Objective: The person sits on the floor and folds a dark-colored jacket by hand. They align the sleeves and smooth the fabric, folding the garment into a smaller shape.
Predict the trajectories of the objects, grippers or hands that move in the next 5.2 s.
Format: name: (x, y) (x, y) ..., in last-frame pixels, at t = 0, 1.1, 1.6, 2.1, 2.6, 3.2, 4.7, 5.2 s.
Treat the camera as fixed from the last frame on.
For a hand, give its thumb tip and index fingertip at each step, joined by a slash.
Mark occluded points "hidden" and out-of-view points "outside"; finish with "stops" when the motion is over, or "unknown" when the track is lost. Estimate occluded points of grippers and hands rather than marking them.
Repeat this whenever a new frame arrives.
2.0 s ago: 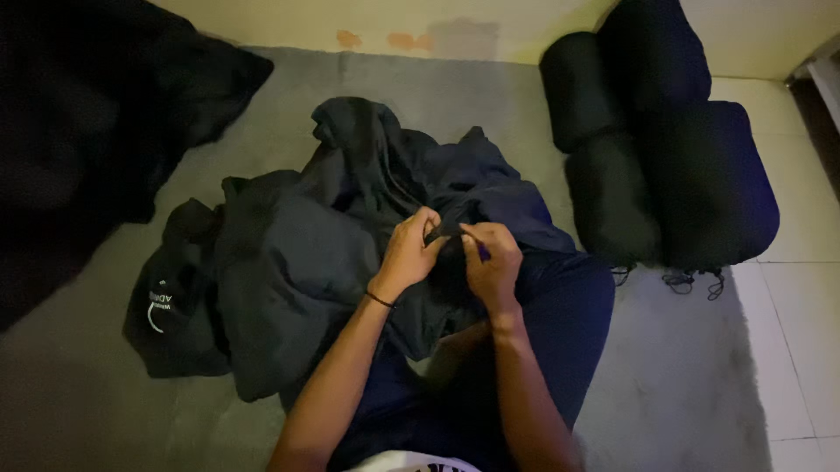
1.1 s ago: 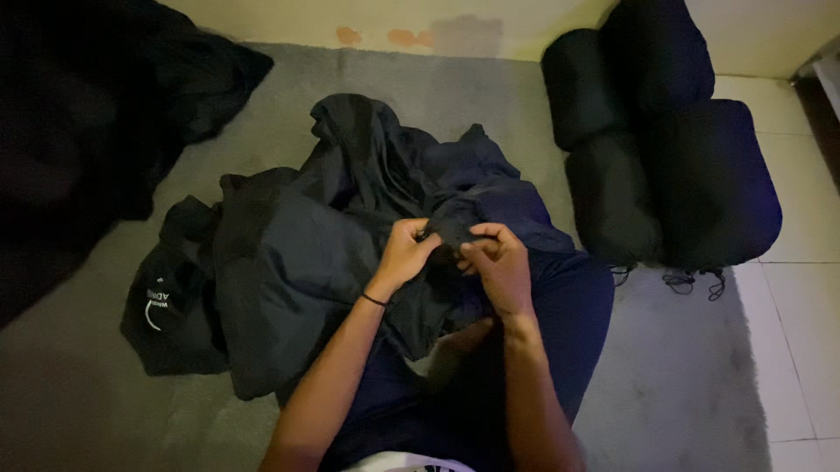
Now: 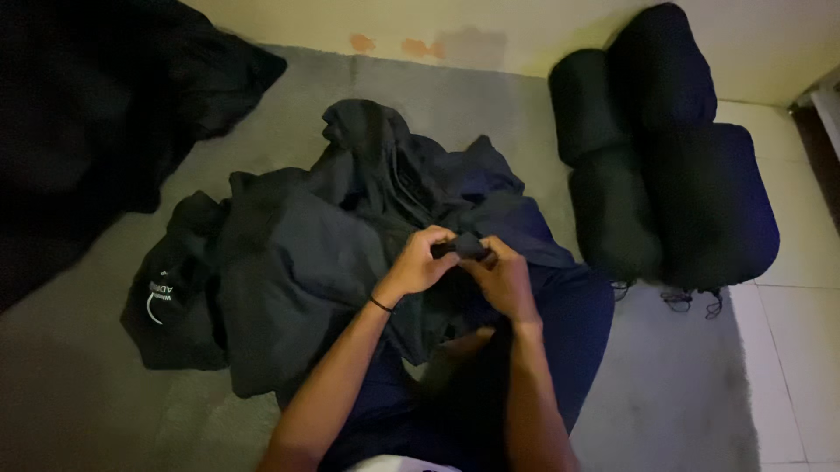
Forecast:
dark jacket: (381, 236) (376, 221) (502, 195) (490, 199) (478, 201) (464, 205) (460, 212) (462, 216)
left hand: (460, 256)/(461, 246) (439, 231)/(432, 234) (378, 223)/(345, 197) (416, 193)/(393, 187) (355, 165)/(347, 166) (458, 264)/(442, 257) (461, 263)/(448, 254) (472, 323)/(461, 326)
right hand: (458, 265)/(471, 255) (489, 216)/(484, 208) (634, 233)/(661, 229) (442, 258)/(465, 204) (489, 232)/(495, 218) (479, 223)/(469, 223) (460, 262)/(458, 246) (492, 250)/(485, 255)

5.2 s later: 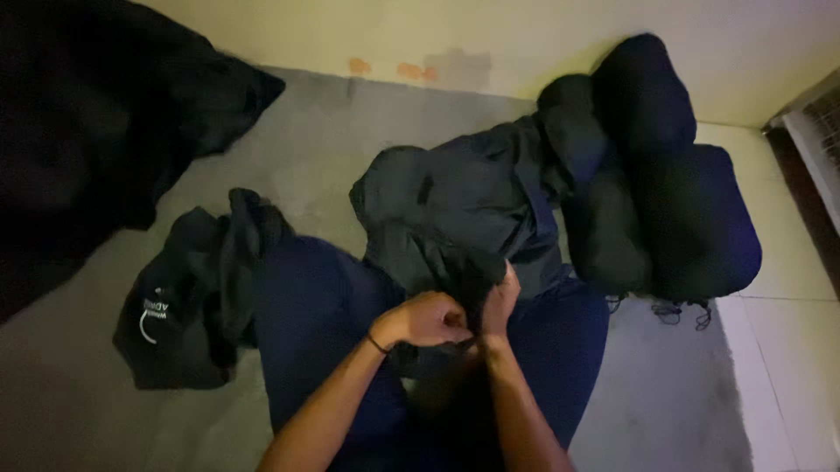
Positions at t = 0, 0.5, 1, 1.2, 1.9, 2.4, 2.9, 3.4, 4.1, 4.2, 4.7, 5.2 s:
left hand: (471, 334)/(460, 338) (426, 252)/(431, 273) (430, 251)/(430, 259) (447, 268)/(442, 273) (444, 264)/(443, 283) (434, 255)/(431, 254) (436, 251)/(449, 283) (434, 261)/(433, 267) (418, 251)/(419, 253) (416, 250)/(417, 253) (430, 255)/(433, 260) (412, 252)/(421, 260)
right hand: (489, 263)/(482, 268) (465, 265)/(456, 276) (482, 265)/(472, 276) (470, 266)/(460, 281) (473, 262)/(466, 267) (448, 270)/(455, 275) (454, 269)/(468, 265) (466, 262)/(457, 270) (467, 261)/(466, 287) (448, 275)/(451, 291) (457, 265)/(461, 279) (425, 292)/(438, 281)

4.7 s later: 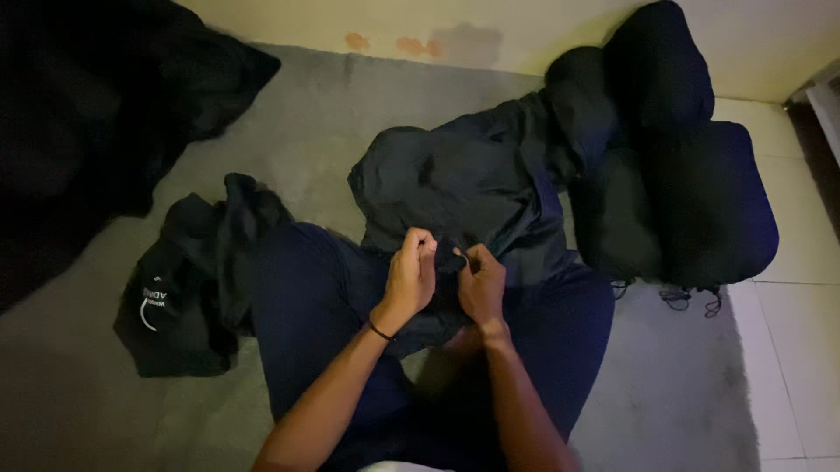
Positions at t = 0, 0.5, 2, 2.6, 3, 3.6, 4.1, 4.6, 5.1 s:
left hand: (429, 242)/(432, 248) (412, 238)/(422, 246) (408, 228)/(412, 256) (440, 252)/(442, 265) (455, 269)/(445, 284) (380, 224)/(400, 248) (459, 259)/(446, 276) (482, 285)/(458, 299) (422, 232)/(421, 244)
right hand: (457, 252)/(462, 266) (425, 280)/(438, 269) (462, 245)/(465, 263) (465, 245)/(461, 259) (479, 242)/(483, 250) (428, 265)/(432, 263) (465, 253)/(453, 278) (503, 239)/(499, 264) (439, 260)/(444, 287)

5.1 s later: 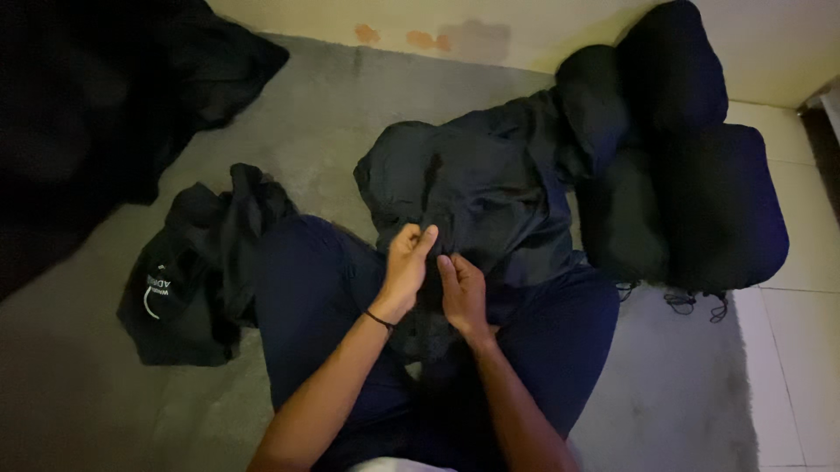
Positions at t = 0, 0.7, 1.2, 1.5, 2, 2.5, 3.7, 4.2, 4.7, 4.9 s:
left hand: (427, 228)/(426, 241) (460, 249)/(443, 266) (442, 234)/(460, 252) (406, 223)/(413, 239) (397, 220)/(406, 232) (462, 244)/(455, 273) (429, 226)/(431, 253) (458, 250)/(439, 266) (472, 280)/(459, 283) (435, 218)/(448, 225)
right hand: (443, 257)/(447, 285) (470, 249)/(471, 272) (494, 246)/(484, 262) (431, 266)/(441, 285) (448, 257)/(461, 260) (484, 243)/(478, 254) (492, 242)/(489, 258) (470, 246)/(464, 269) (505, 239)/(501, 248) (451, 258)/(454, 265)

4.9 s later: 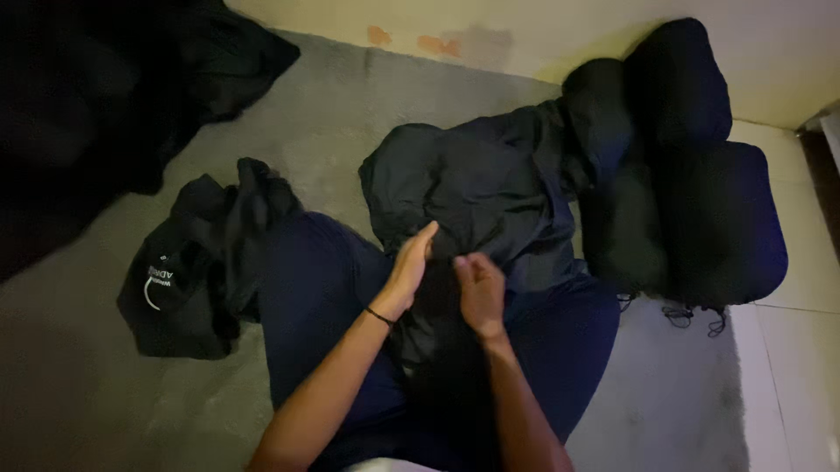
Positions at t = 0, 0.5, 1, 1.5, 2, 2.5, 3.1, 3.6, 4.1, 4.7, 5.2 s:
left hand: (444, 220)/(455, 228) (383, 200)/(385, 216) (460, 245)/(454, 272) (448, 235)/(439, 261) (460, 246)/(440, 251) (451, 236)/(445, 248) (409, 216)/(410, 233) (471, 261)/(459, 256) (457, 252)/(454, 260) (440, 238)/(406, 221) (425, 218)/(437, 224)
right hand: (456, 261)/(458, 268) (419, 294)/(438, 314) (485, 249)/(475, 272) (507, 243)/(502, 274) (470, 249)/(460, 278) (502, 244)/(491, 269) (432, 287)/(444, 296) (509, 244)/(495, 265) (468, 246)/(467, 261) (500, 244)/(491, 267) (470, 250)/(460, 269)

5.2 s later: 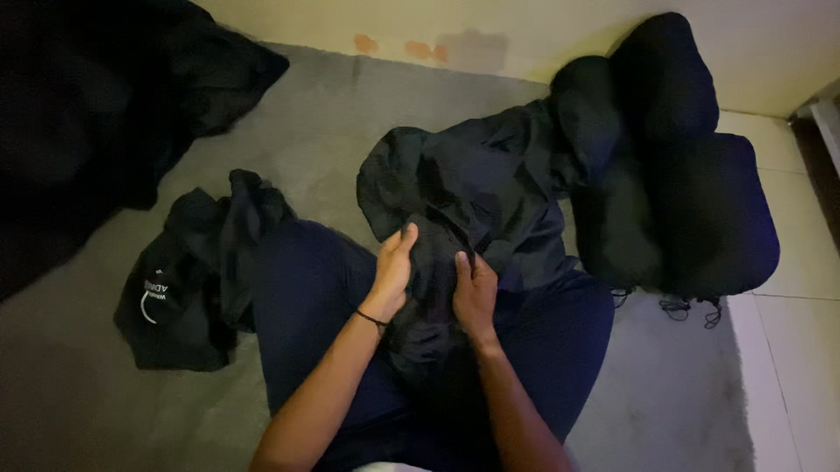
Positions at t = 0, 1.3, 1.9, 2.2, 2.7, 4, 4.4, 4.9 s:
left hand: (416, 222)/(428, 227) (420, 238)/(433, 255) (459, 265)/(455, 284) (455, 260)/(451, 283) (437, 242)/(436, 263) (401, 228)/(411, 232) (452, 255)/(453, 265) (462, 294)/(439, 307)
right hand: (462, 251)/(453, 271) (485, 248)/(477, 255) (479, 250)/(468, 259) (489, 243)/(474, 266) (475, 250)/(470, 283) (480, 253)/(473, 282) (500, 241)/(507, 245) (509, 247)/(504, 267)

